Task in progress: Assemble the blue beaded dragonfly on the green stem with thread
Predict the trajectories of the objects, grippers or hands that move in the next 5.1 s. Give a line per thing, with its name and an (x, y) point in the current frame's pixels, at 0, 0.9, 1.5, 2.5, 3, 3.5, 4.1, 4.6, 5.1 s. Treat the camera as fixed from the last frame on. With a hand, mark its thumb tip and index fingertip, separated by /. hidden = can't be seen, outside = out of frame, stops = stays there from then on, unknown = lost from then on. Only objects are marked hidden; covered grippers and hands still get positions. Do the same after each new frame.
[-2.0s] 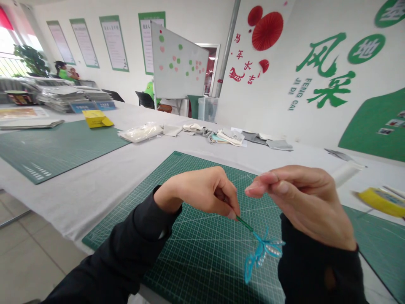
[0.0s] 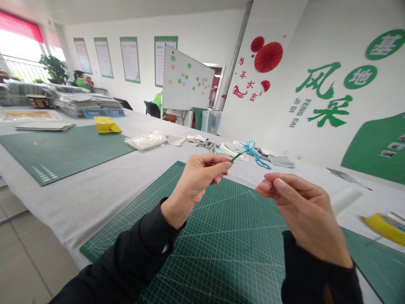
blue beaded dragonfly on green stem: (249, 149) (251, 175) (244, 213) (259, 245) (279, 232) (278, 191) (271, 215) (236, 223) (218, 238)
thin green thread: hidden (253, 232) hidden (263, 271) (280, 269) (275, 242) (263, 260) hidden hidden
left hand: (234, 164)/(232, 164) (233, 180)/(237, 182) (224, 202)/(229, 212) (235, 221)/(240, 228) (245, 215)/(248, 217) (245, 189)/(252, 186) (240, 200)/(247, 205) (218, 206)/(226, 219) (202, 227)/(204, 226)
right hand: (274, 181)/(268, 176) (265, 197)/(257, 193) (259, 198)/(252, 193) (263, 183)/(257, 180) (264, 182)/(259, 179) (262, 183)/(258, 180) (263, 179)/(260, 179) (302, 197)/(288, 190) (293, 198)/(291, 193)

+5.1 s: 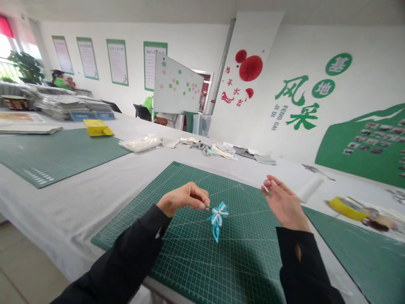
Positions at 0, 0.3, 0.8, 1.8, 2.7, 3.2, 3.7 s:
blue beaded dragonfly on green stem: (217, 215) (191, 168) (176, 156) (218, 178) (216, 176) (227, 192) (219, 188)
thin green thread: hidden hidden (317, 199) hidden hidden (232, 186) (238, 188)
left hand: (204, 208)/(205, 208) (189, 178)/(187, 181) (178, 168)/(178, 167) (210, 189)/(211, 187) (211, 187)/(211, 186) (215, 199)/(216, 198) (207, 194)/(209, 192)
right hand: (271, 182)/(270, 178) (260, 198)/(261, 198) (321, 179)/(330, 184) (279, 199)/(280, 193) (231, 201)/(227, 197) (245, 191)/(240, 187) (243, 194)/(262, 210)

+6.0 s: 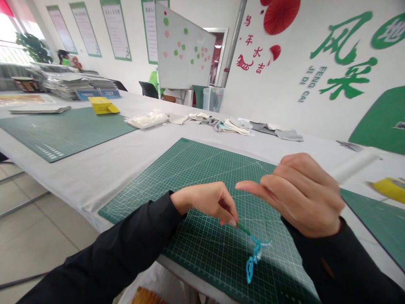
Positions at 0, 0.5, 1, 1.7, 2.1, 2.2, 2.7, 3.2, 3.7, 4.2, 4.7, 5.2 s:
blue beaded dragonfly on green stem: (257, 247) (271, 261) (285, 276) (270, 215) (264, 198) (263, 199) (262, 180) (237, 144) (225, 135) (220, 133) (224, 141) (236, 169)
thin green thread: hidden hidden hidden hidden hidden hidden hidden (250, 199) (252, 200) (258, 199) (258, 163) (273, 209)
left hand: (233, 226)/(238, 228) (243, 240)/(249, 238) (254, 254)/(256, 253) (244, 208)/(245, 209) (241, 197)/(240, 197) (241, 198)/(240, 198) (240, 184)/(238, 184) (223, 158)/(223, 158) (215, 151)/(216, 153) (214, 150)/(214, 152) (215, 153)/(215, 155) (220, 172)/(224, 175)
right hand: (245, 186)/(267, 194) (229, 183)/(254, 189) (219, 195)/(248, 201) (248, 161)/(269, 175) (255, 156)/(274, 172) (256, 156)/(275, 171) (253, 157)/(271, 173) (249, 160)/(268, 175) (248, 160)/(272, 175) (251, 167)/(274, 178) (256, 178)/(268, 192) (268, 177)/(264, 178)

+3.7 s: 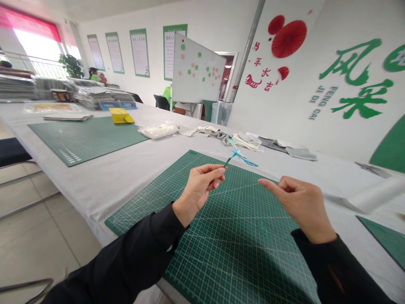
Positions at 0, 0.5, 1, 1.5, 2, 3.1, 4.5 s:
blue beaded dragonfly on green stem: (236, 153) (231, 150) (235, 159) (247, 188) (264, 239) (274, 265) (225, 146)
thin green thread: (264, 225) (272, 225) (272, 187) (291, 242) (293, 240) hidden (259, 224)
left hand: (226, 169)/(226, 170) (224, 168)/(224, 169) (225, 171)/(225, 172) (229, 190)/(234, 194) (238, 224)/(243, 229) (247, 241)/(250, 246) (218, 163)/(218, 164)
right hand: (260, 181)/(286, 199) (264, 189)/(289, 204) (270, 203)/(284, 220) (285, 204)/(280, 205) (288, 194)/(288, 192) (264, 181)/(267, 184) (257, 187)/(269, 200)

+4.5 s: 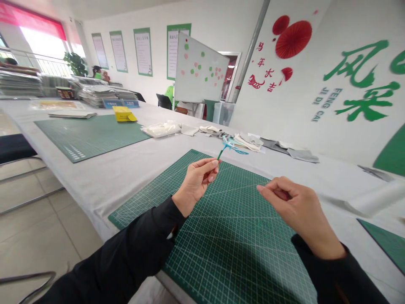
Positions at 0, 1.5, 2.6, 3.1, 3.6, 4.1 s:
blue beaded dragonfly on green stem: (227, 145) (254, 226) (262, 181) (244, 159) (230, 149) (233, 159)
left hand: (219, 162)/(220, 163) (232, 212)/(238, 220) (239, 190)/(240, 191) (230, 173)/(231, 174) (223, 166)/(223, 167) (224, 170)/(224, 172)
right hand: (258, 187)/(270, 200) (269, 201)/(269, 206) (272, 180)/(277, 186) (262, 182)/(272, 195) (257, 189)/(269, 202) (255, 199)/(268, 215)

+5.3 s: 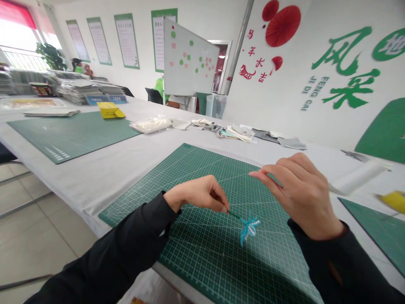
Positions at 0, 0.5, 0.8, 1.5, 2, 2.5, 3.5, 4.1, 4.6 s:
blue beaded dragonfly on green stem: (248, 225) (252, 185) (236, 154) (222, 144) (226, 148) (230, 186) (254, 198) (221, 144) (220, 142)
left hand: (225, 211)/(232, 215) (229, 188)/(230, 190) (221, 166)/(222, 167) (215, 159)/(215, 160) (216, 161)/(216, 162) (215, 183)/(219, 189) (227, 195)/(230, 195) (213, 158)/(213, 158) (213, 156)/(213, 157)
right hand: (256, 178)/(262, 180) (246, 172)/(254, 179) (247, 173)/(260, 184) (244, 178)/(260, 190) (242, 188)/(256, 202) (243, 195)/(253, 210) (245, 174)/(251, 179) (240, 168)/(248, 180) (238, 175)/(248, 188)

